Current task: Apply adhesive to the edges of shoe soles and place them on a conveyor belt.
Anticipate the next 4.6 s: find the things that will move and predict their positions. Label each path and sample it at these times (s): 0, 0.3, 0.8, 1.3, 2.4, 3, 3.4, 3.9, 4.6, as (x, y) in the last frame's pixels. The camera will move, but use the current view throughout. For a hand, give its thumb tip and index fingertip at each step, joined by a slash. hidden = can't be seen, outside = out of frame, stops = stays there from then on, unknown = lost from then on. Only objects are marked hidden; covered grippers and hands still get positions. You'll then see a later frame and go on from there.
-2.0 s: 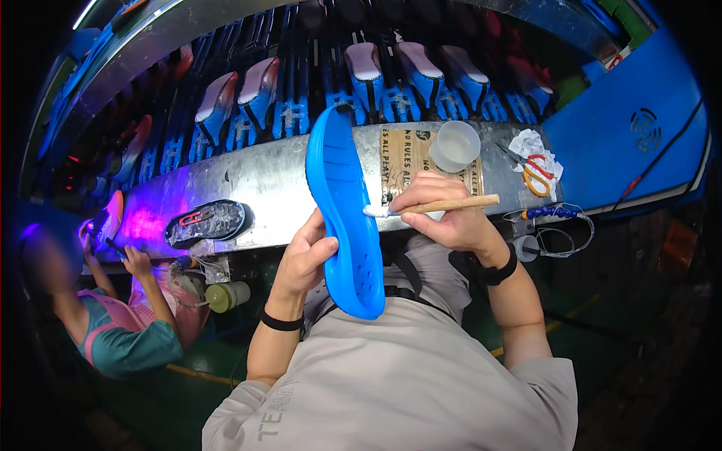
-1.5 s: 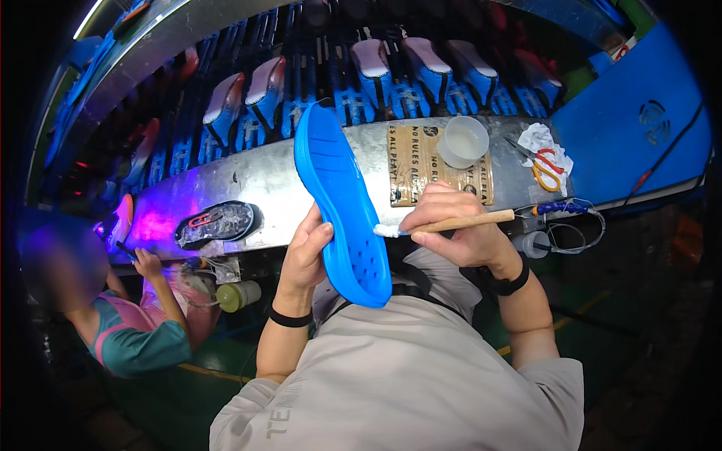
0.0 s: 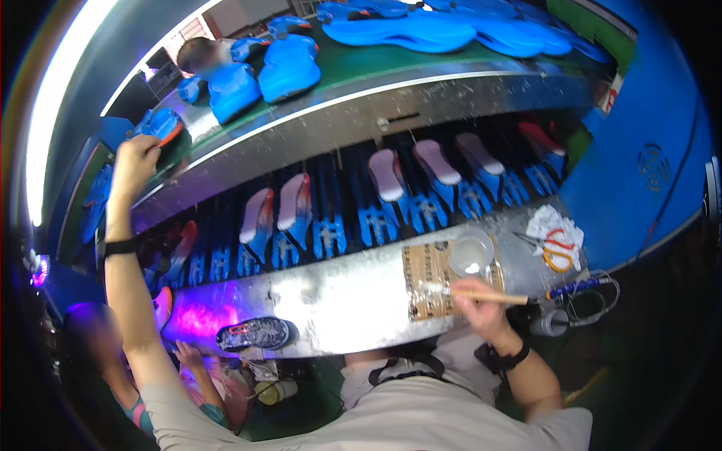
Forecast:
wooden-handled glue brush: (483, 295) (509, 243) (503, 240) (452, 293) (418, 342) (422, 363) (448, 315) (438, 311) (436, 323)
blue shoe sole: (158, 127) (154, 149) (316, 299) (346, 309) (347, 305) (331, 300) (334, 303) (182, 91) (210, 80)
left hand: (149, 146)/(152, 139) (151, 177)/(153, 176) (290, 321)/(313, 307) (332, 361)/(339, 318) (330, 374)/(339, 317) (320, 374)/(332, 315) (293, 363)/(332, 325) (120, 172)/(168, 136) (124, 190)/(106, 188)
right hand: (457, 295)/(454, 287) (490, 248)/(489, 245) (484, 247)/(486, 243) (432, 293)/(430, 285) (394, 348)/(389, 343) (397, 370)/(391, 364) (431, 315)/(426, 302) (425, 311)/(420, 303) (425, 322)/(420, 311)

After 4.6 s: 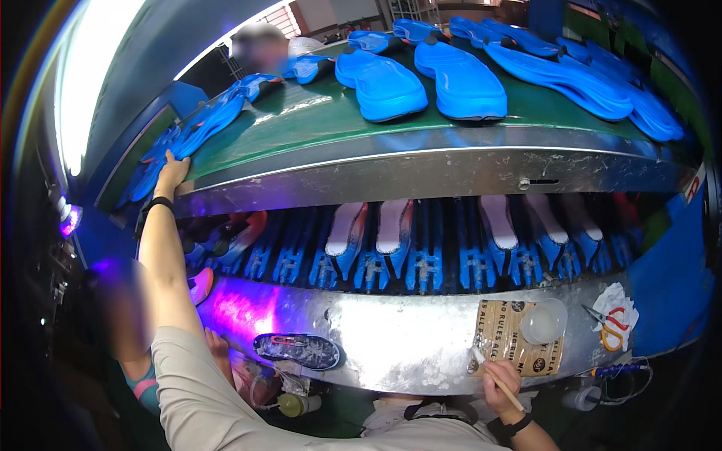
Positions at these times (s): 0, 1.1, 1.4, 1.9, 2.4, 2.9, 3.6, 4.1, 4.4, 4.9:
wooden-handled glue brush: (498, 380) (577, 325) (566, 313) (524, 359) (489, 374) (486, 399) (513, 401) (489, 367) stops
blue shoe sole: (209, 124) (381, 395) (405, 395) (409, 379) (414, 384) (405, 376) (386, 363) (343, 369) (334, 334) (302, 107)
left hand: (188, 158)/(167, 150) (351, 340)/(371, 323) (379, 412)/(411, 378) (391, 406)/(409, 364) (396, 413)/(416, 370) (389, 404)/(405, 358) (369, 384)/(391, 349) (324, 393)/(363, 374) (289, 353)/(354, 320) (237, 126)/(235, 119)
right hand: (487, 376)/(487, 366) (558, 325)/(557, 319) (554, 318)/(556, 314) (503, 360)/(503, 350) (466, 375)/(465, 367) (460, 404)/(456, 396) (481, 408)/(476, 401) (477, 365)/(476, 356) stops

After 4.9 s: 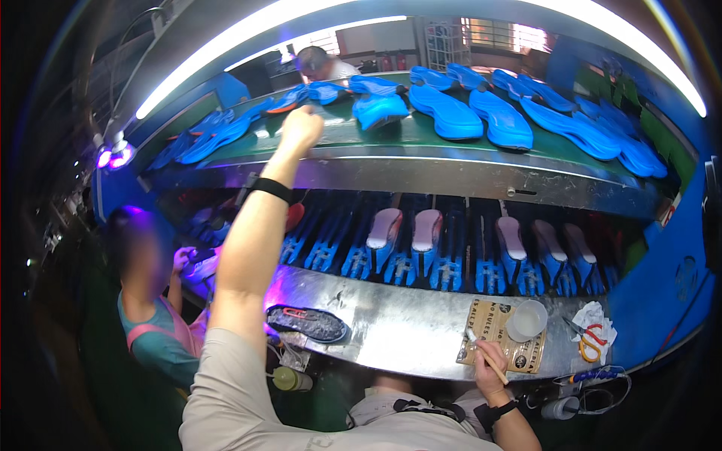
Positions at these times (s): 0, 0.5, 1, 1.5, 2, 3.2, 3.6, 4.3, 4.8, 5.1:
wooden-handled glue brush: (487, 356) (481, 371) (476, 365) (481, 363) (483, 355) (503, 337) (468, 331) (459, 366) (457, 382) (489, 352)
blue shoe sole: (380, 109) (380, 109) (380, 109) (394, 109) (403, 112) stops
blue shoe sole: (288, 100) (278, 98) (293, 103) (329, 112) (318, 122) (400, 329) (409, 335) (392, 327) (387, 322) (375, 317)
left hand: (314, 119)/(309, 113) (256, 114)/(258, 108) (285, 113)/(295, 101) (397, 129)/(372, 120) (307, 137)/(287, 135) (387, 377)/(395, 332) (393, 388)/(401, 338) (377, 376)/(395, 335) (370, 370)/(391, 328) (351, 363)/(389, 328)
right hand: (478, 354)/(478, 345) (470, 365)/(471, 354) (466, 362)/(467, 350) (470, 356)/(470, 348) (473, 352)/(474, 342) (485, 338)/(484, 329) (449, 329)/(448, 319) (437, 367)/(435, 361) (435, 383)/(430, 375) (470, 355)/(467, 345)

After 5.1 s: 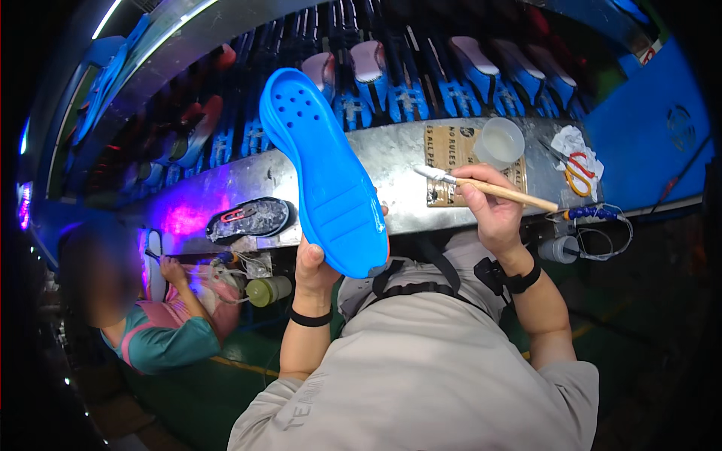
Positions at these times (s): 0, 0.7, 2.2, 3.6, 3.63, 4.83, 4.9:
wooden-handled glue brush: (486, 187) (471, 192) (479, 181) (446, 174) (445, 176) (448, 226) (462, 218)
blue shoe sole: (326, 175) outside hidden hidden hidden hidden hidden
blue shoe sole: hidden (80, 92) (164, 117) (370, 234) (369, 235) (341, 214) (336, 213)
left hand: (319, 250)/(352, 185) (122, 9)/outside (111, 130)/(103, 118) (359, 258)/(378, 220) (360, 259)/(378, 220) (328, 232)/(345, 202) (320, 226)/(341, 201)
right hand: (463, 194)/(455, 182) (458, 190)/(454, 178) (464, 177)/(463, 166) (422, 182)/(416, 170) (420, 184)/(415, 171) (423, 241)/(415, 233) (429, 234)/(421, 226)

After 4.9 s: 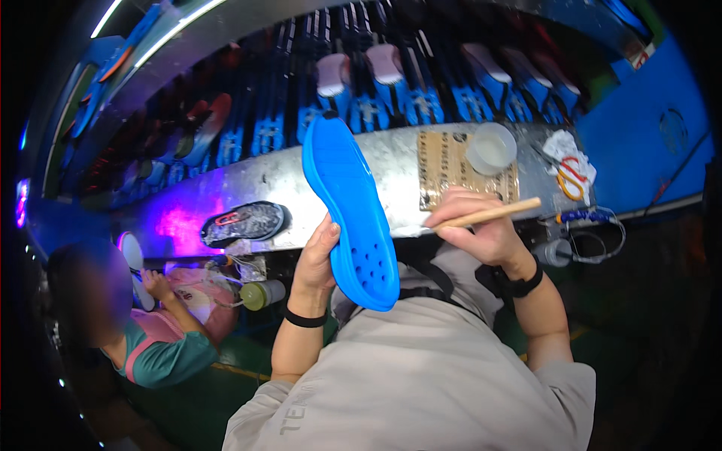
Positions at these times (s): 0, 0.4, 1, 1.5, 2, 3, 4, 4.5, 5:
wooden-handled glue brush: (474, 218) (460, 192) (454, 195) (455, 199) (458, 206) (457, 195) (512, 154) (440, 174) (438, 207)
blue shoe sole: (350, 213) (317, 201) outside outside outside stops
blue shoe sole: hidden (113, 44) (113, 44) (113, 44) (134, 34) (127, 51) (336, 183) (363, 191) (349, 185)
left hand: (334, 225)/(352, 202) (286, 215)/(334, 198) outside outside (113, 74)/(112, 68) (130, 90)/(137, 84) (338, 244)/(344, 197) (366, 271)/(358, 200) (350, 258)/(351, 196)
right hand: (443, 233)/(435, 225) (448, 189)/(444, 175) (445, 192)/(440, 178) (445, 195)/(439, 182) (448, 204)/(443, 189) (445, 190)/(442, 178) (487, 152)/(486, 148) (415, 178)/(412, 167) (410, 212)/(407, 207)

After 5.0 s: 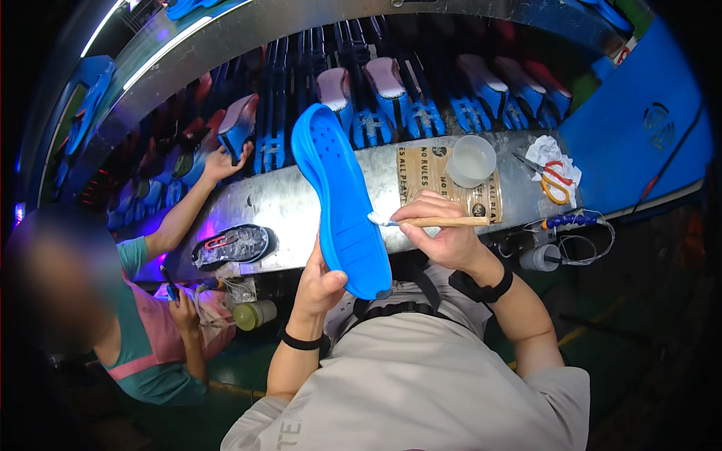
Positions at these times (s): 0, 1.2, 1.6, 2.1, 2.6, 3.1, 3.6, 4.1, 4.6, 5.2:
wooden-handled glue brush: (430, 221) (444, 206) (435, 213) (434, 217) (436, 224) (433, 210) (489, 152) (495, 162) (410, 196) (405, 225)
blue shoe sole: (342, 203) (297, 198) (232, 148) (144, 28) stops
blue shoe sole: hidden hidden (80, 113) (80, 113) (94, 100) (122, 127) (317, 274) (324, 252) (337, 258) (323, 250)
left hand: (345, 275)/(343, 214) (263, 271)/(317, 206) (157, 231)/(238, 155) (110, 78)/(102, 84) (89, 136)/(82, 147) (86, 169)/(82, 167) (282, 236)/(312, 219) (313, 275)/(322, 227) (323, 281)/(338, 235) (311, 272)/(327, 227)
right hand: (403, 228)/(399, 223) (428, 202)/(424, 188) (425, 211)/(420, 199) (425, 215)/(420, 202) (422, 218)/(417, 206) (420, 209)/(417, 197) (475, 159)/(476, 159) (476, 157)/(477, 152) (387, 205)/(381, 193) (380, 237)/(372, 229)

